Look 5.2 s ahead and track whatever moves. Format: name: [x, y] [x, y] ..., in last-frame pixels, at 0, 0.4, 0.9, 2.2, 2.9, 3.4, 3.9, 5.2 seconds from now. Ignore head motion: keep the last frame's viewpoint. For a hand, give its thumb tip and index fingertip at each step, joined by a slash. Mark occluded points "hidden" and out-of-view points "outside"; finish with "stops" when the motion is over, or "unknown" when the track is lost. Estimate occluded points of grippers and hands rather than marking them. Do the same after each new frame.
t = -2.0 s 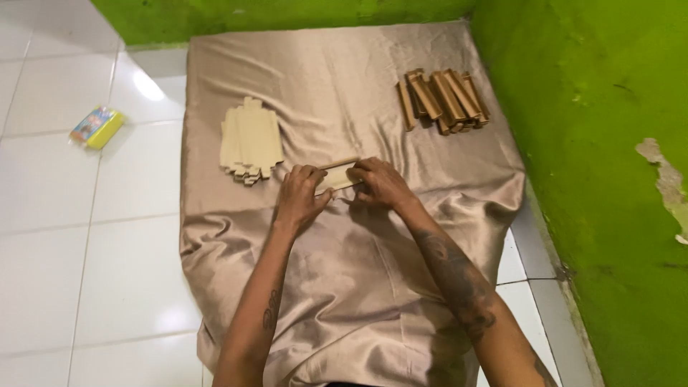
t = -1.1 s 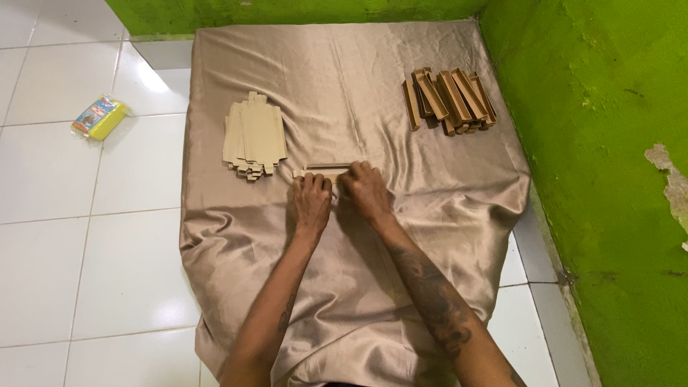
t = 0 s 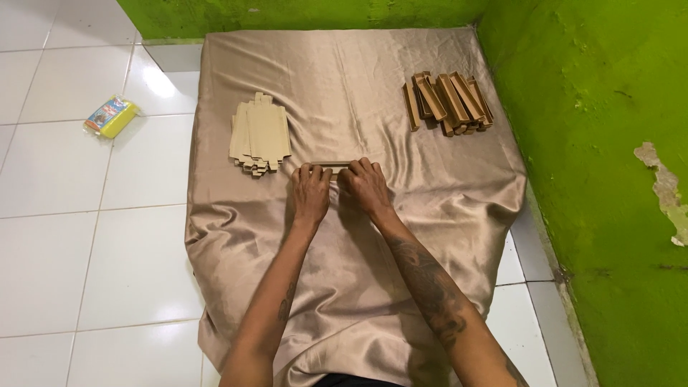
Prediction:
brown and cream cardboard tray blank: [335, 168] [335, 167] [334, 164] [338, 164] [350, 179] [337, 174] [334, 175] [331, 176]
left hand: [324, 180]/[330, 174] [334, 192]/[328, 174] [328, 179]/[312, 174] [323, 174]/[318, 164] [369, 216]/[366, 211] [337, 166]/[329, 166] stops
right hand: [345, 181]/[345, 176] [344, 187]/[338, 176] [359, 181]/[361, 172] [359, 169]/[357, 158] [361, 184]/[363, 172] [340, 168]/[340, 164] [342, 173]/[343, 173] [339, 178]/[334, 169]

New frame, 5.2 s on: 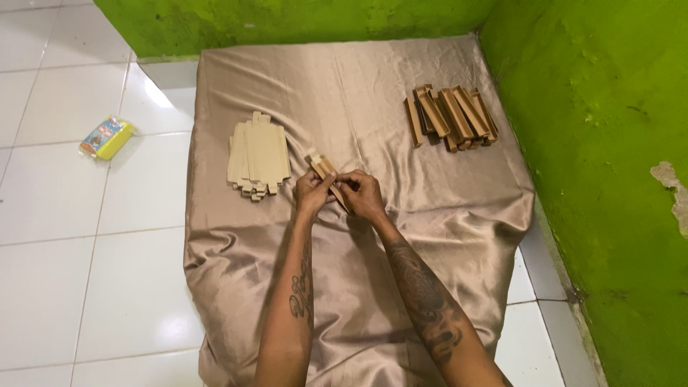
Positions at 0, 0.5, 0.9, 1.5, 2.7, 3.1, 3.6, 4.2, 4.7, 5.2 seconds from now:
brown and cream cardboard tray blank: [332, 183] [331, 184] [327, 185] [327, 185] [328, 181] [327, 182] [328, 183] [337, 194] [346, 200] [346, 207]
left hand: [337, 171]/[330, 175] [323, 173]/[324, 178] [321, 174]/[324, 174] [327, 178]/[321, 180] [318, 171]/[321, 171] [311, 170]/[321, 170] [321, 171]/[320, 173] [339, 185]/[340, 176] [332, 185]/[325, 167] [338, 185]/[329, 170]
right hand: [340, 185]/[335, 176] [338, 188]/[338, 182] [337, 191]/[336, 191] [343, 190]/[345, 185] [347, 191]/[346, 182] [345, 196]/[346, 189] [345, 199]/[345, 190] [339, 188]/[337, 170] [346, 186]/[344, 168] [345, 181]/[343, 176]

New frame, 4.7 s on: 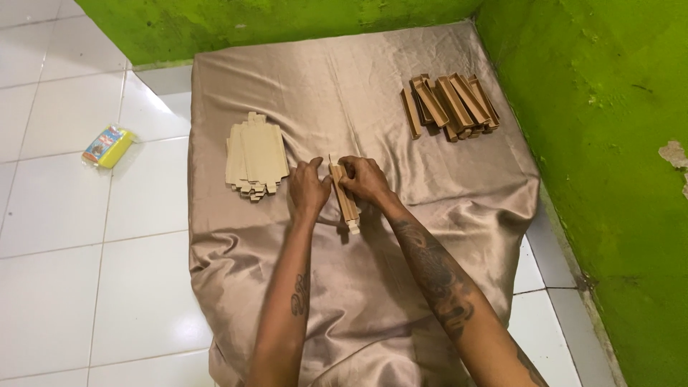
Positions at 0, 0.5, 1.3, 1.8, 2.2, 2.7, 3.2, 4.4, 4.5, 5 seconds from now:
left hand: [328, 180]/[320, 161] [335, 180]/[325, 165] [334, 181]/[328, 172] [333, 179]/[326, 170] [333, 179]/[332, 174] [329, 172]/[325, 173] [332, 178]/[327, 165] [355, 208]/[341, 213] [340, 191]/[329, 187] [334, 186]/[330, 174]

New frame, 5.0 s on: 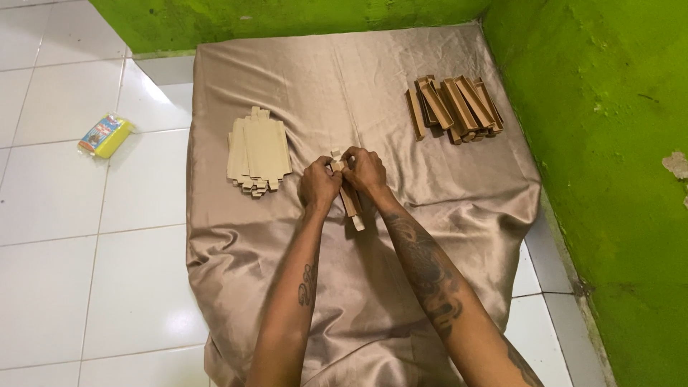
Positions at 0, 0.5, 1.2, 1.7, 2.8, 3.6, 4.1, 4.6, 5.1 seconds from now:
brown and cream cardboard tray blank: [348, 193] [348, 193] [344, 189] [346, 187] [343, 185] [340, 187] [338, 174] [337, 186] [351, 186]
left hand: [336, 173]/[332, 162] [338, 173]/[340, 166] [336, 170]/[330, 160] [348, 183]/[335, 163] [346, 182]/[334, 164] [343, 180]/[333, 168] [346, 178]/[340, 167] [328, 166]/[336, 156] [329, 168]/[333, 154]
right hand: [345, 168]/[343, 159] [345, 168]/[340, 162] [345, 168]/[348, 156] [343, 170]/[345, 165] [342, 151]/[338, 150] [339, 159]/[340, 155] [352, 152]/[351, 156] [349, 160]/[342, 155] [339, 164]/[331, 150]

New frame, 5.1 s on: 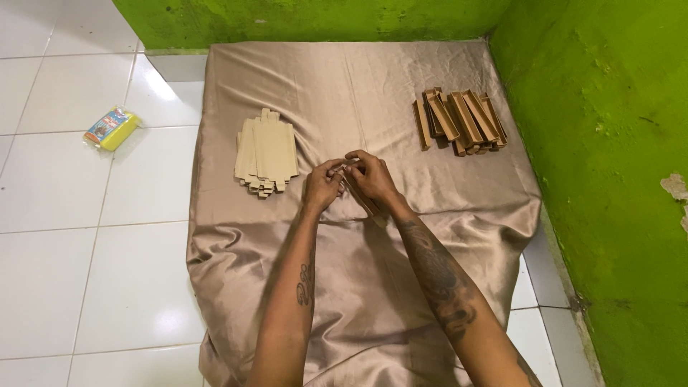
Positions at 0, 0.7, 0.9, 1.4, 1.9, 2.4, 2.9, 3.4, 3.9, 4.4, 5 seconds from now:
brown and cream cardboard tray blank: [360, 193] [357, 199] [351, 203] [340, 200] [344, 210] [345, 211] [344, 214] [343, 208] [341, 212] stops
left hand: [339, 174]/[343, 160] [329, 195]/[323, 193] [327, 206]/[321, 206] [343, 221]/[339, 224] [333, 192]/[333, 180] [332, 192]/[336, 182] [334, 196]/[334, 185] [333, 197]/[333, 182] [344, 201]/[329, 183] [343, 199]/[334, 182] [338, 201]/[332, 181]
right hand: [349, 170]/[343, 157] [399, 190]/[405, 181] [371, 192]/[381, 180] [348, 197]/[352, 175] [341, 187]/[336, 175] [340, 186]/[338, 179] [340, 187]/[341, 185] [346, 181]/[344, 157] [339, 179]/[337, 175] [342, 186]/[337, 183] [335, 186]/[337, 182]

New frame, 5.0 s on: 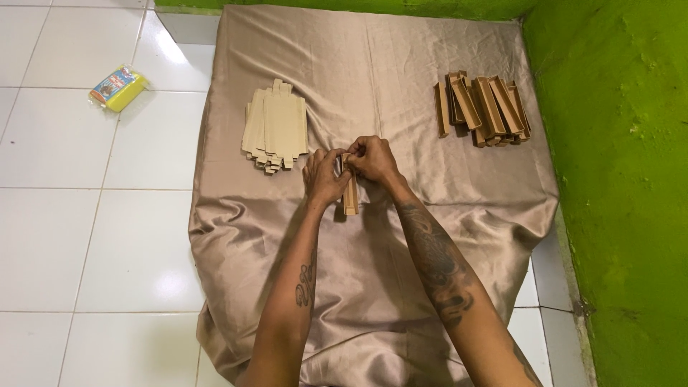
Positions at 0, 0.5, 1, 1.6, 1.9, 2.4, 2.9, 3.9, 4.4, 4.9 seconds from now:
brown and cream cardboard tray blank: [349, 187] [357, 163] [354, 160] [359, 160] [355, 162] [356, 162] [354, 161] [352, 163] [345, 159] [350, 164]
left hand: [348, 174]/[343, 154] [346, 186]/[341, 157] [341, 173]/[334, 159] [334, 169]/[335, 166] [332, 167]/[338, 158] [334, 169]/[334, 164] [326, 171]/[324, 166] [329, 168]/[325, 168] [342, 171]/[343, 158] [331, 168]/[329, 164]
right hand: [346, 159]/[348, 155] [378, 145]/[386, 151] [379, 161]/[383, 152] [382, 158]/[386, 152] [380, 163]/[382, 157] [379, 169]/[380, 162] [377, 169]/[377, 163] [378, 171]/[380, 167] [346, 174]/[343, 158] [371, 168]/[371, 159]

